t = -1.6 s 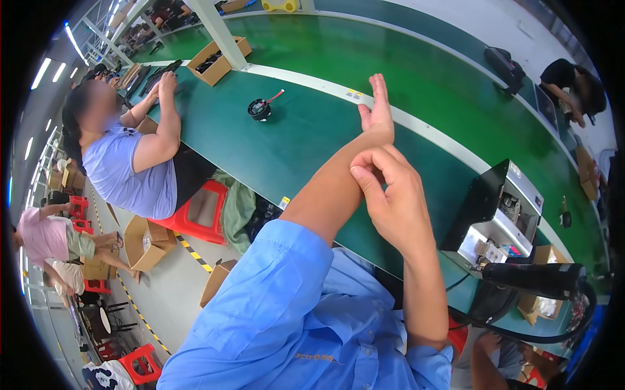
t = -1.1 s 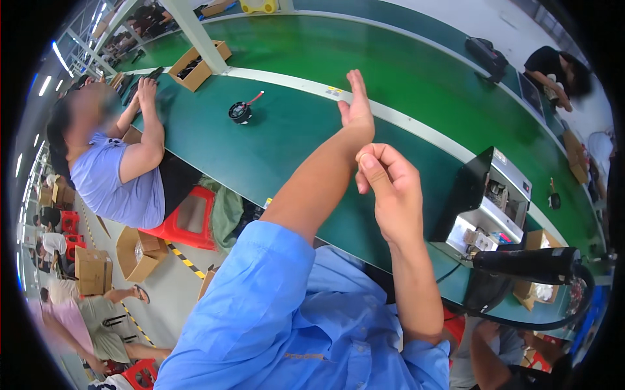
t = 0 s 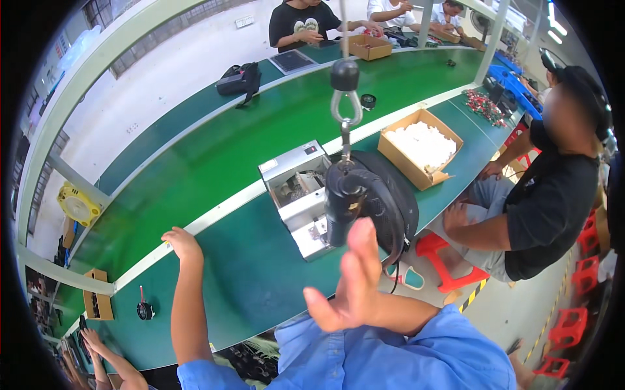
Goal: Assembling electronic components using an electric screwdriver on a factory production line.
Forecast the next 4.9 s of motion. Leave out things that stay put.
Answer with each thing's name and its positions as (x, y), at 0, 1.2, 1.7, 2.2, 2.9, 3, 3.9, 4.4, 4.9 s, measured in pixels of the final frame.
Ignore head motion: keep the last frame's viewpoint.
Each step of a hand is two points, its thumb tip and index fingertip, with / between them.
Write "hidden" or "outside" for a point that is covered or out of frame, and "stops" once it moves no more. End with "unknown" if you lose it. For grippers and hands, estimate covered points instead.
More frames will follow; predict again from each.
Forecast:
black electric screwdriver: (345, 200) (356, 219) (371, 209) (363, 214) (351, 217) (355, 217) (392, 232) (401, 217) (406, 227)
round black component with red wire: (368, 101) (368, 101) (368, 101) (368, 101) (368, 101) (368, 101) (368, 101) (324, 113) (261, 138)
left hand: (182, 239)/(172, 228) (185, 245)/(179, 226) (249, 233)/(246, 225) (250, 228)/(250, 220) (243, 231)/(245, 224) (244, 231)/(245, 224) (268, 167)/(271, 164) (330, 113)/(328, 115) (271, 143)/(277, 144)
right hand: (310, 289)/(342, 250) (350, 227)/(361, 158) (398, 208)/(373, 151) (379, 214)/(353, 185) (348, 247)/(338, 193) (348, 246)/(339, 193) (400, 254)/(364, 212) (405, 220)/(388, 192) (404, 253)/(392, 203)

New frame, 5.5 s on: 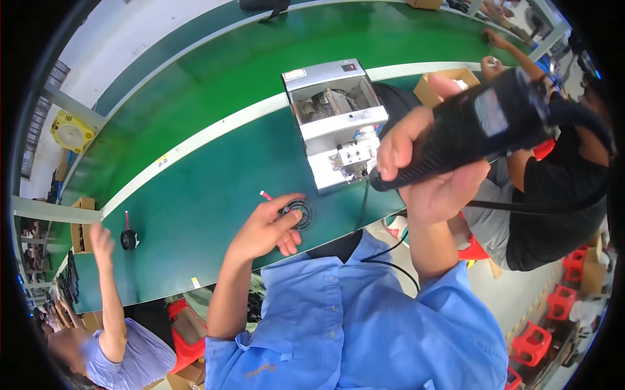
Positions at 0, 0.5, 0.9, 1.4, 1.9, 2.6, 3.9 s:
black electric screwdriver: (464, 129) (406, 99) (396, 182) (378, 179) (375, 181) (361, 187) (426, 145)
round black component with red wire: (297, 214) (304, 212) (310, 215) (309, 215) (310, 215) (309, 215) (296, 212)
left hand: (299, 213)/(305, 202) (309, 210)/(317, 199) (316, 212)/(324, 201) (318, 212)/(326, 202) (318, 212)/(326, 204) (317, 212)/(326, 203) (302, 211)/(308, 200)
right hand: (493, 170)/(425, 73) (433, 127)/(377, 64) (458, 226)/(378, 104) (433, 228)/(361, 108) (429, 227)/(359, 109) (400, 239)/(329, 139) (474, 173)/(388, 86)

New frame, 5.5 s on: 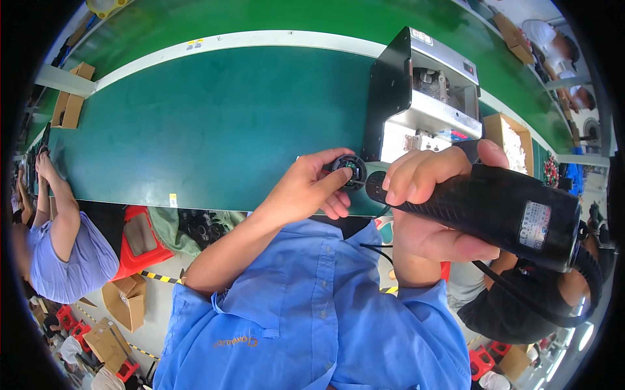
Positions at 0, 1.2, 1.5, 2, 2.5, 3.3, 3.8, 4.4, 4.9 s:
black electric screwdriver: (477, 208) (477, 211) (475, 208) (458, 212) (497, 207) (486, 193) (483, 189) (479, 186) (463, 161)
round black component with red wire: hidden (351, 172) (351, 172) (350, 174) (307, 163) (249, 156) (258, 151) (220, 136) (95, 134)
right hand: (493, 275)/(497, 130) (493, 285)/(498, 128) (490, 282)/(489, 130) (477, 284)/(465, 146) (531, 276)/(527, 138) (520, 248)/(506, 135) (516, 242)/(502, 131) (510, 227)/(488, 127) (452, 198)/(440, 122)

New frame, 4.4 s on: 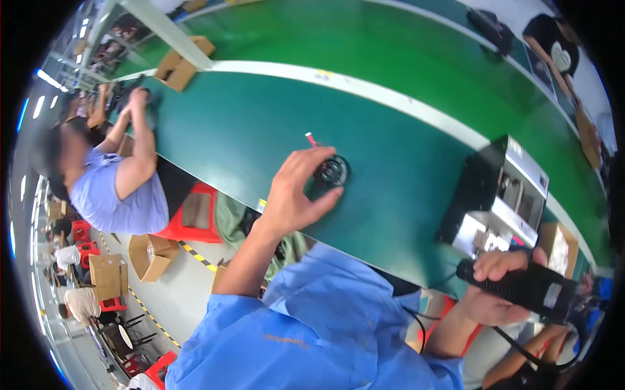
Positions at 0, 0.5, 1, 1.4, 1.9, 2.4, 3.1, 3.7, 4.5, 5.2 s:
black electric screwdriver: (518, 287) (513, 263) (515, 256) (519, 257) (525, 246) (516, 269) (520, 271) (516, 262) (508, 264) (509, 257)
round black component with red wire: (331, 172) (199, 106) (206, 104) (206, 104) hidden hidden hidden hidden hidden hidden
left hand: (330, 184)/(327, 146) (210, 106)/(196, 95) (309, 123)/(310, 95) (423, 153)/(423, 124) (410, 135)/(412, 114) (404, 131)/(408, 119) (406, 132)/(411, 118) (406, 141)/(413, 129) (404, 140)/(409, 132) (403, 141)/(409, 134)
right hand: (527, 325)/(541, 240) (495, 291)/(508, 226) (505, 289)/(509, 221) (502, 261)/(528, 220) (505, 240)/(520, 217) (503, 262)/(506, 235) (489, 262)/(494, 238) (484, 255)/(506, 233) (475, 256)/(501, 233) (473, 251)/(499, 231)

